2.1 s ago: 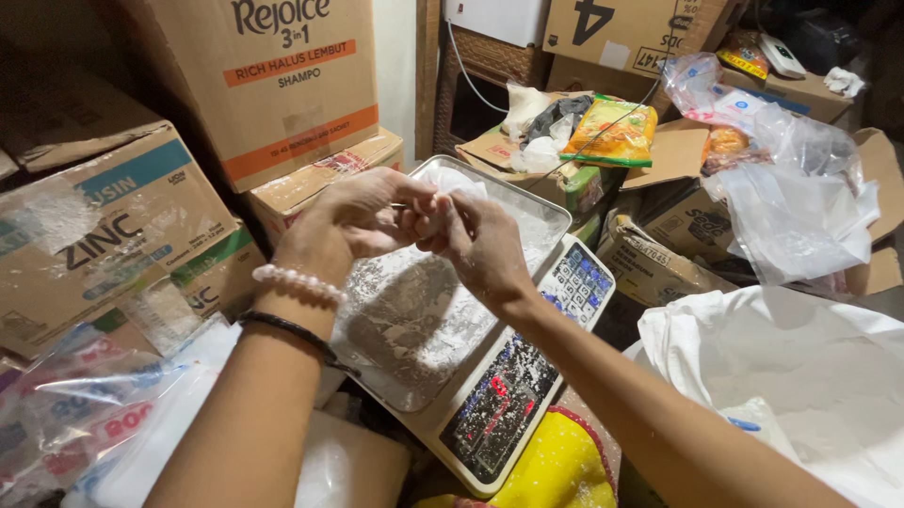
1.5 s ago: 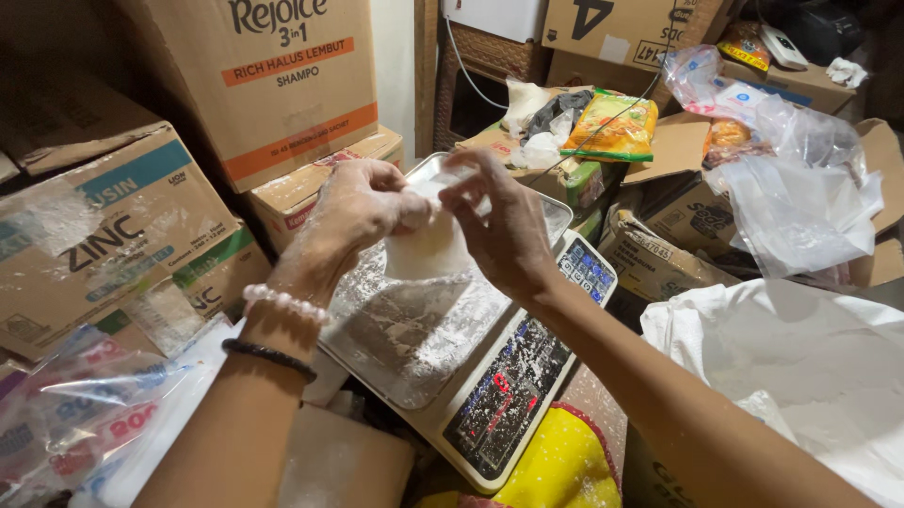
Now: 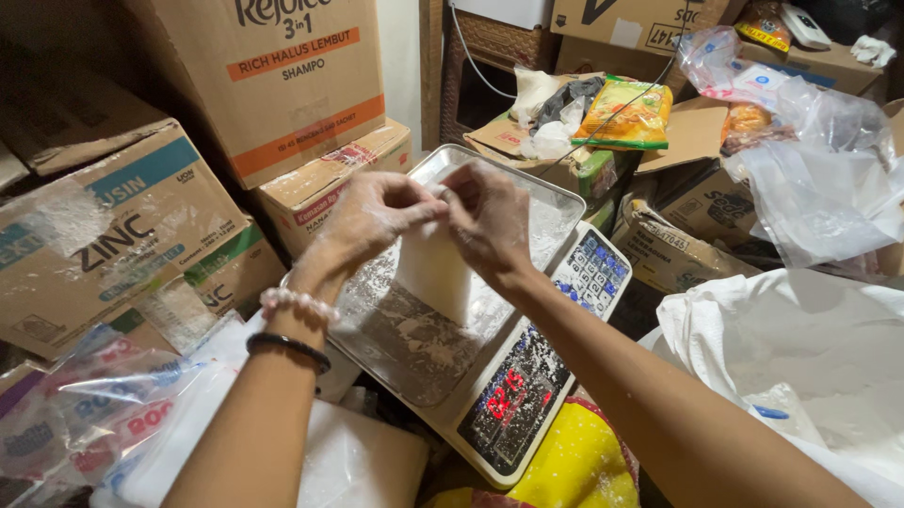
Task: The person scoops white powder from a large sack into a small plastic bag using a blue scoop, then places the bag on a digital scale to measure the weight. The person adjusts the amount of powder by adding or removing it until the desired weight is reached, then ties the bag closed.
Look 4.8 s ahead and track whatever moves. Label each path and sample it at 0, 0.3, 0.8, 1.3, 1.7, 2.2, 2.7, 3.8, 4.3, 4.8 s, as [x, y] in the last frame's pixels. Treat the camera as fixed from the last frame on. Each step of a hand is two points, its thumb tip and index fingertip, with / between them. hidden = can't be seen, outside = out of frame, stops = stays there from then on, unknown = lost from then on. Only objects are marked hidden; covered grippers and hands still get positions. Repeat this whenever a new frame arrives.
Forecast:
small plastic bag filled with white powder: [434, 264] [436, 270] [444, 261] [445, 272] [453, 272] [454, 272] [476, 295] [677, 394] outside outside
left hand: [441, 207]/[433, 210] [429, 193]/[431, 188] [422, 198]/[432, 212] [436, 199]/[428, 202] [442, 214]/[454, 204] [428, 214]/[439, 222] [445, 185]/[463, 205] [643, 292]/[672, 315] [823, 406]/[837, 429] outside
right hand: [450, 197]/[444, 191] [446, 197]/[445, 192] [440, 211]/[432, 198] [435, 216]/[437, 205] [432, 201]/[438, 197] [421, 183]/[440, 194] [514, 219]/[473, 244] [800, 359]/[675, 346] outside/[868, 453] outside

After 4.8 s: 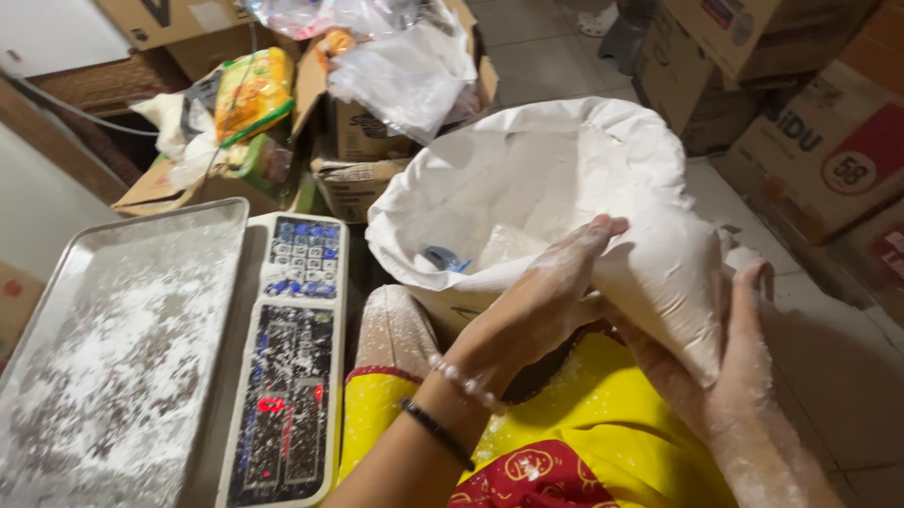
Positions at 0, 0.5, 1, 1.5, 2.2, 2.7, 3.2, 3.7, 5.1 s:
small plastic bag filled with white powder: [664, 279] [734, 219] hidden hidden hidden hidden hidden hidden hidden
left hand: [597, 225]/[631, 228] [681, 189]/[691, 192] [510, 194]/[548, 196] [294, 287]/[313, 274] [163, 375]/[174, 349] [166, 375]/[177, 356] [170, 374]/[178, 356] [165, 375]/[179, 356] [161, 373]/[168, 357]
right hand: [774, 266]/[667, 265] [901, 258]/[723, 228] [676, 210]/[556, 209] [321, 283]/[314, 273] [281, 483]/[227, 448] [244, 274]/[260, 221] [278, 383]/[245, 342] [275, 456]/[210, 430] [316, 236]/[348, 230]

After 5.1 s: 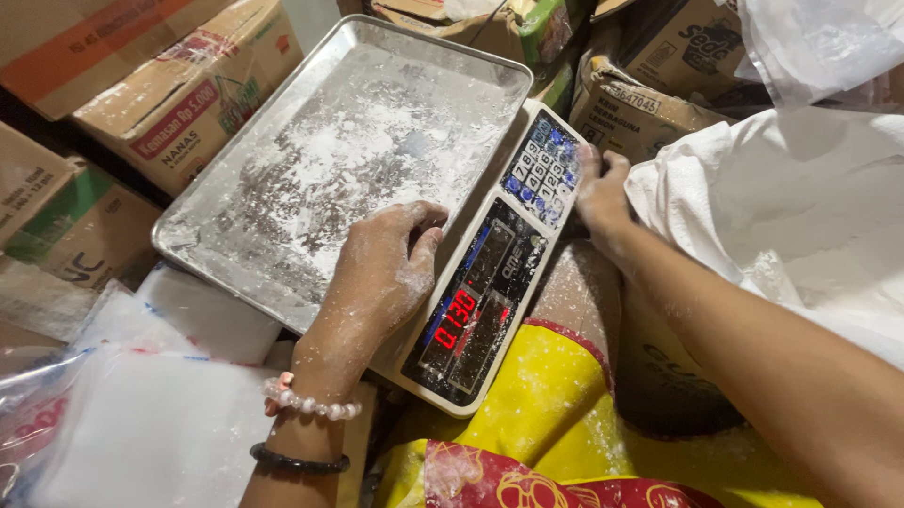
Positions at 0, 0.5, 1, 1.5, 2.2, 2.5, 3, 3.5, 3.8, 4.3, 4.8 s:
left hand: [436, 230]/[441, 213] [442, 241]/[441, 212] [442, 242]/[442, 216] [442, 240]/[441, 214] [440, 232]/[440, 217] [434, 217]/[435, 217] [423, 205]/[433, 201] [389, 248]/[406, 230] [414, 311]/[434, 288] [468, 348]/[480, 331] [490, 351]/[500, 334]
right hand: [587, 153]/[606, 162] [483, 241]/[475, 226] [546, 120]/[550, 111] [488, 259]/[466, 223] [463, 335]/[453, 278] [459, 384]/[424, 327] [485, 230]/[485, 214] [453, 288]/[445, 266] [503, 223]/[509, 157] [540, 232]/[547, 166] [508, 166]/[608, 174]

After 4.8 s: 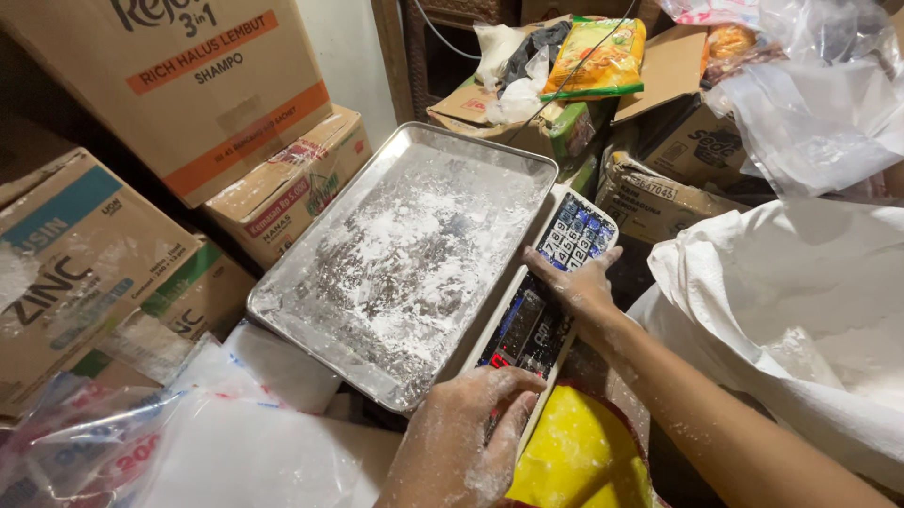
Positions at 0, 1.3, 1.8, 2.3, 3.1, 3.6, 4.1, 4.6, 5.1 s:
right hand: [531, 246]/[620, 250] [608, 214]/[623, 201] [612, 267]/[633, 239] [572, 295]/[564, 262] [560, 212]/[562, 195] [576, 193]/[592, 178] [578, 189]/[602, 168] [502, 323]/[500, 314] [540, 230]/[536, 219]

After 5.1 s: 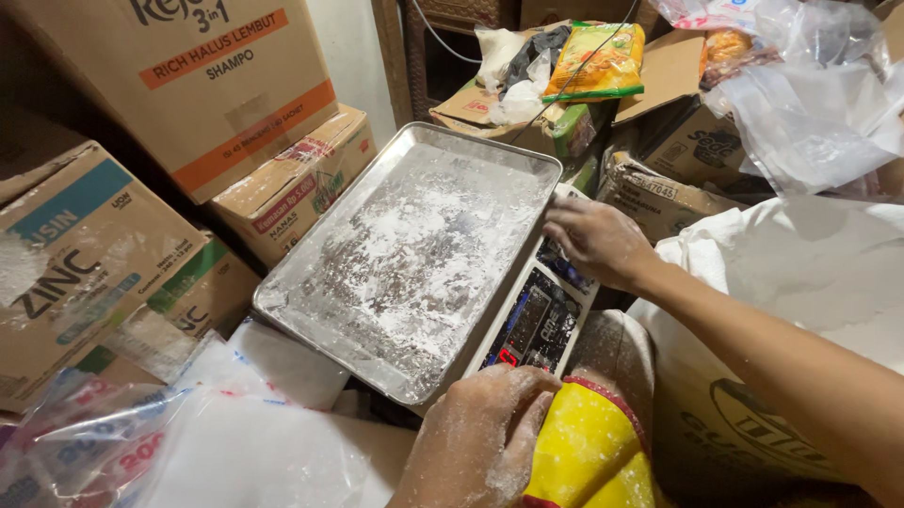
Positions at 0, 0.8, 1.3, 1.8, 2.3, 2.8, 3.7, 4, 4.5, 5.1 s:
left hand: [544, 399]/[549, 386] [540, 395]/[545, 382] [541, 397]/[550, 383] [564, 389]/[571, 378] [619, 375]/[622, 350] [650, 245]/[625, 209] [721, 254]/[714, 220] [595, 195]/[665, 221] [707, 264]/[704, 242] [546, 283]/[559, 273]
right hand: [553, 233]/[549, 222] [572, 247]/[651, 213] [629, 245]/[662, 241] [598, 249]/[630, 217] [603, 279]/[604, 240] [772, 188]/[627, 196] [839, 213]/[669, 242] [778, 222]/[649, 206] [835, 235]/[668, 236] [738, 283]/[643, 262]

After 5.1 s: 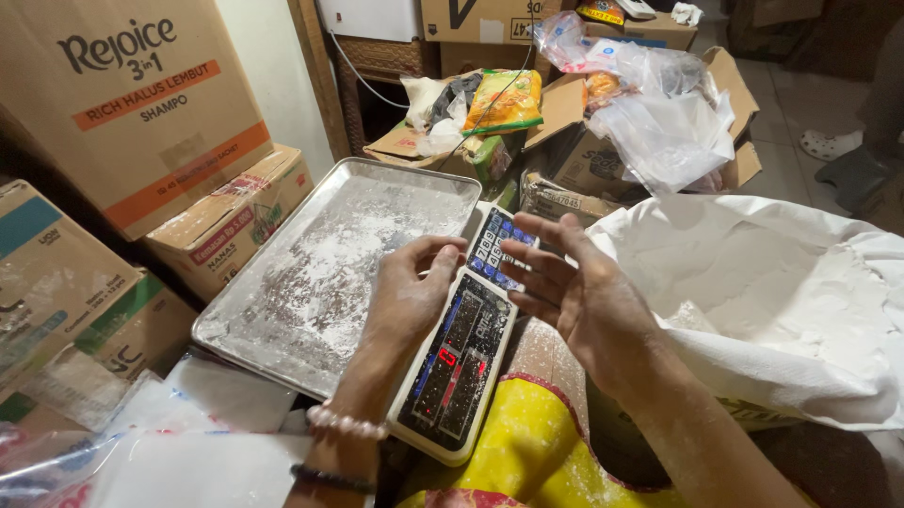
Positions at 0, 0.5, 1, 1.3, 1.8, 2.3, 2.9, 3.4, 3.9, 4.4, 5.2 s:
empty clear plastic bag: hidden [292, 489] [292, 489] [284, 507] outside [308, 498] [456, 359] [477, 340] [499, 318] [545, 294] [560, 309]
left hand: [451, 256]/[463, 250] [352, 317]/[366, 304] [265, 400]/[273, 390] [283, 404]/[290, 393] [312, 404]/[319, 396] [251, 376]/[331, 385] [401, 438]/[408, 447] [384, 406]/[398, 407] [481, 310]/[475, 323] [560, 285]/[536, 306] [513, 289]/[500, 281]
right hand: [574, 219]/[517, 222] [427, 345]/[404, 332] outside outside outside [321, 465]/[320, 465] [485, 211]/[482, 245] [558, 223]/[556, 239] [507, 282]/[508, 254] [551, 311]/[541, 249] [589, 311]/[584, 302]

